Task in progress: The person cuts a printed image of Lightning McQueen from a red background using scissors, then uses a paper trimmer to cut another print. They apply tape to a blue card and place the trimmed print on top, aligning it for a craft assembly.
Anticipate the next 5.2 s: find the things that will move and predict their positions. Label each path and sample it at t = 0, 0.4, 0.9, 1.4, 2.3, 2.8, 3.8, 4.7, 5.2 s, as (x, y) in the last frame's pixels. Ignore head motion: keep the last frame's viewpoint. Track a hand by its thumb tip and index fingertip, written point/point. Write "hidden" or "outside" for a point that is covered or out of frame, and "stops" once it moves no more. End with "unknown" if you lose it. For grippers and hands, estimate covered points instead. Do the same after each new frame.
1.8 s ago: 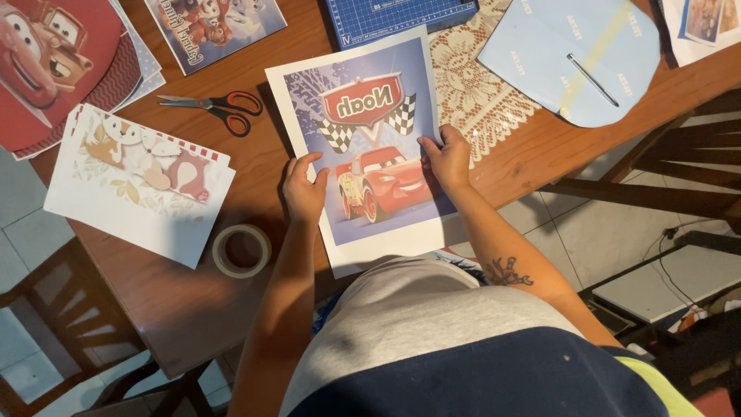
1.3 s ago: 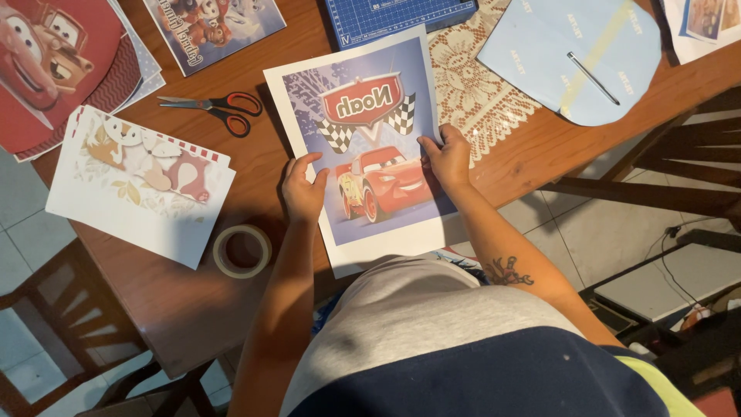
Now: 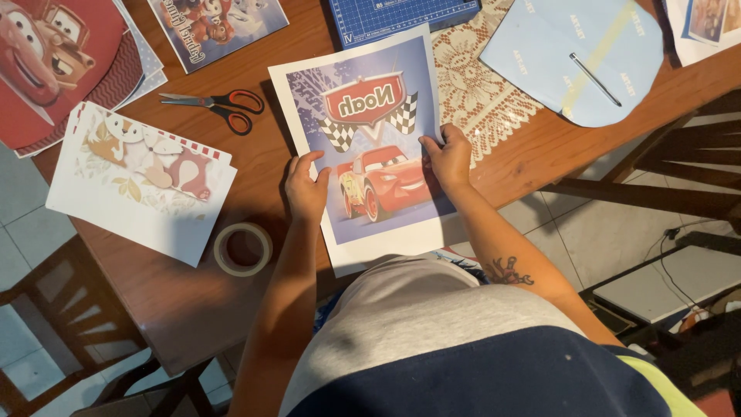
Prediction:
Lightning McQueen "Noah" print: (369, 149) (371, 151) (373, 152) (374, 157) (378, 160) (376, 163) (375, 168) (375, 175) (405, 179)
left hand: (328, 169)/(320, 153) (327, 169)/(317, 153) (316, 175)/(303, 163) (377, 191)/(355, 159) (395, 189)/(368, 154) (342, 196)/(309, 172) (394, 187)/(371, 155) (377, 237)/(366, 207) (382, 252)/(388, 222)
right hand: (425, 137)/(435, 141) (422, 138)/(437, 138) (439, 131)/(460, 122) (394, 183)/(394, 152) (374, 190)/(367, 161) (434, 169)/(443, 142) (393, 185)/(390, 154) (422, 227)/(436, 194) (437, 234)/(436, 199)

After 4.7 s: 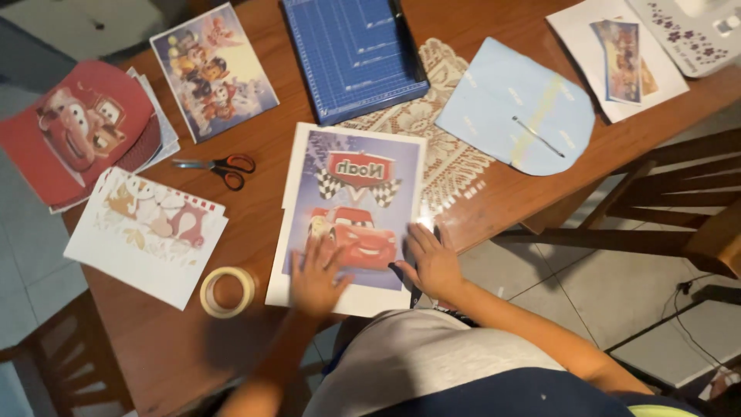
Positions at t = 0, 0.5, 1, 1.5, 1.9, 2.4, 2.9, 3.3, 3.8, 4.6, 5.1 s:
Lightning McQueen "Noah" print: (350, 220) (373, 223) (370, 208) (369, 208) (379, 208) (384, 203) (381, 201) stops
light blue paper template: (518, 109) (518, 109) (518, 109) (518, 109) (530, 120) (579, 136) (410, 203) (388, 202) (383, 202) stops
pen: (538, 137) (538, 137) (538, 137) (538, 124) (595, 181) (659, 216) (528, 207) (470, 195) stops
left hand: (353, 277)/(343, 249) (358, 292)/(363, 263) (363, 266)/(357, 230) (362, 267)/(354, 230) (363, 269)/(357, 230) (364, 264)/(358, 228) (303, 242)/(284, 215) (330, 234)/(310, 201) (342, 242)/(318, 203) stops
right hand: (394, 266)/(406, 236) (406, 272)/(404, 240) (461, 196)/(466, 180) (552, 139)/(560, 141) (568, 162)/(614, 178) (664, 163)/(663, 178) (494, 190)/(513, 194) (452, 188)/(471, 189) stops

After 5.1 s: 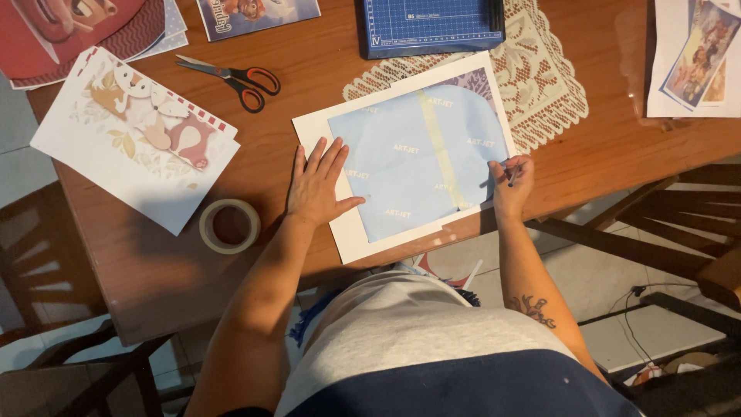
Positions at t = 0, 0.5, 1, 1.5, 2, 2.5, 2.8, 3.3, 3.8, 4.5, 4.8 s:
pen: (509, 175) (510, 174) (513, 176) (500, 174) (503, 175) (471, 170) (474, 166) (517, 145) (523, 135) (514, 132) (509, 117)
left hand: (366, 200)/(346, 147) (367, 204)/(346, 147) (371, 232)/(346, 153) (368, 231)/(345, 153) (370, 232)/(347, 151) (372, 232)/(346, 152) (440, 200)/(442, 138) (462, 193)/(487, 131) (451, 192)/(489, 126) (449, 191)/(486, 128) (449, 184)/(480, 134)
right hand: (491, 158)/(509, 164) (492, 158)/(510, 163) (492, 158)/(513, 162) (490, 160)/(513, 159) (492, 162)/(516, 162) (446, 181)/(466, 167) (453, 182)/(474, 164) (520, 145)/(513, 140) (515, 129)/(516, 133) (507, 129)/(513, 132) (501, 115)/(506, 117)

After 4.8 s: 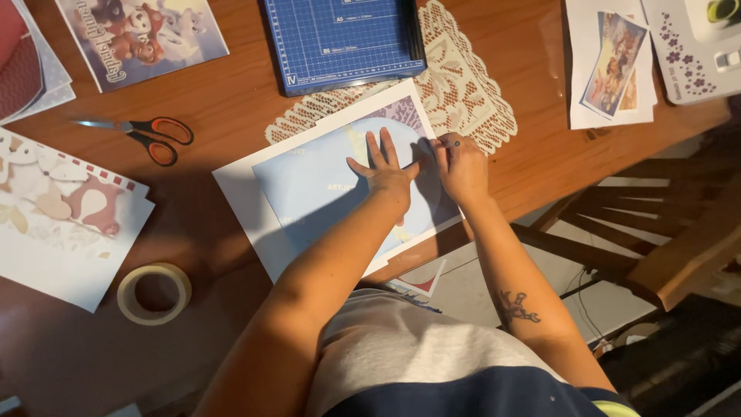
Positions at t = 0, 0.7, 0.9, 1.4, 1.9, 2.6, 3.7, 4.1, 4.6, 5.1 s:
pen: (445, 145) (395, 115) (375, 116) (441, 114) (449, 140) (457, 165) (446, 226) (425, 243) (459, 212) (447, 205)
left hand: (391, 219)/(418, 163) (396, 192)/(402, 152) (399, 186)/(400, 154) (393, 196)/(404, 163) (385, 212)/(417, 165) (386, 213)/(425, 156) (385, 214)/(425, 155) (387, 217)/(425, 155) (391, 225)/(420, 151) (402, 224)/(404, 157)
right hand: (435, 143)/(442, 144) (386, 119)/(392, 113) (370, 121)/(373, 114) (418, 111)/(419, 111) (441, 138)/(443, 139) (449, 165)/(453, 163) (435, 225)/(439, 220) (417, 244)/(420, 240) (449, 216)/(444, 219) (422, 208)/(438, 204)

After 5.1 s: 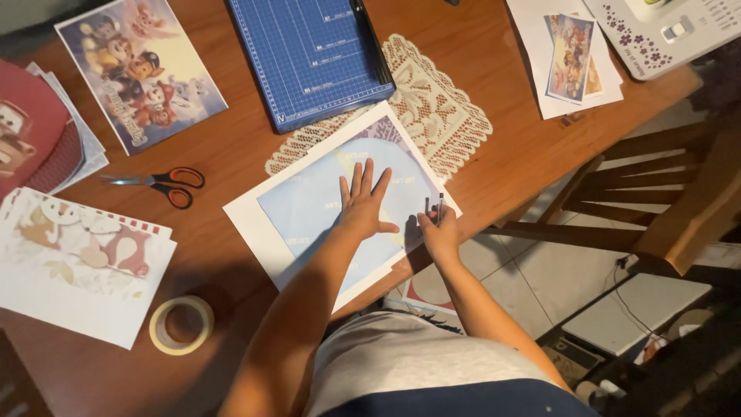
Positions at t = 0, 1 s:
light blue paper template: (344, 212) (481, 97)
pen: (440, 210) (523, 146)
left hand: (397, 231)/(388, 170) (281, 223)/(249, 198)
right hand: (417, 216)/(432, 210) (504, 144)/(510, 150)

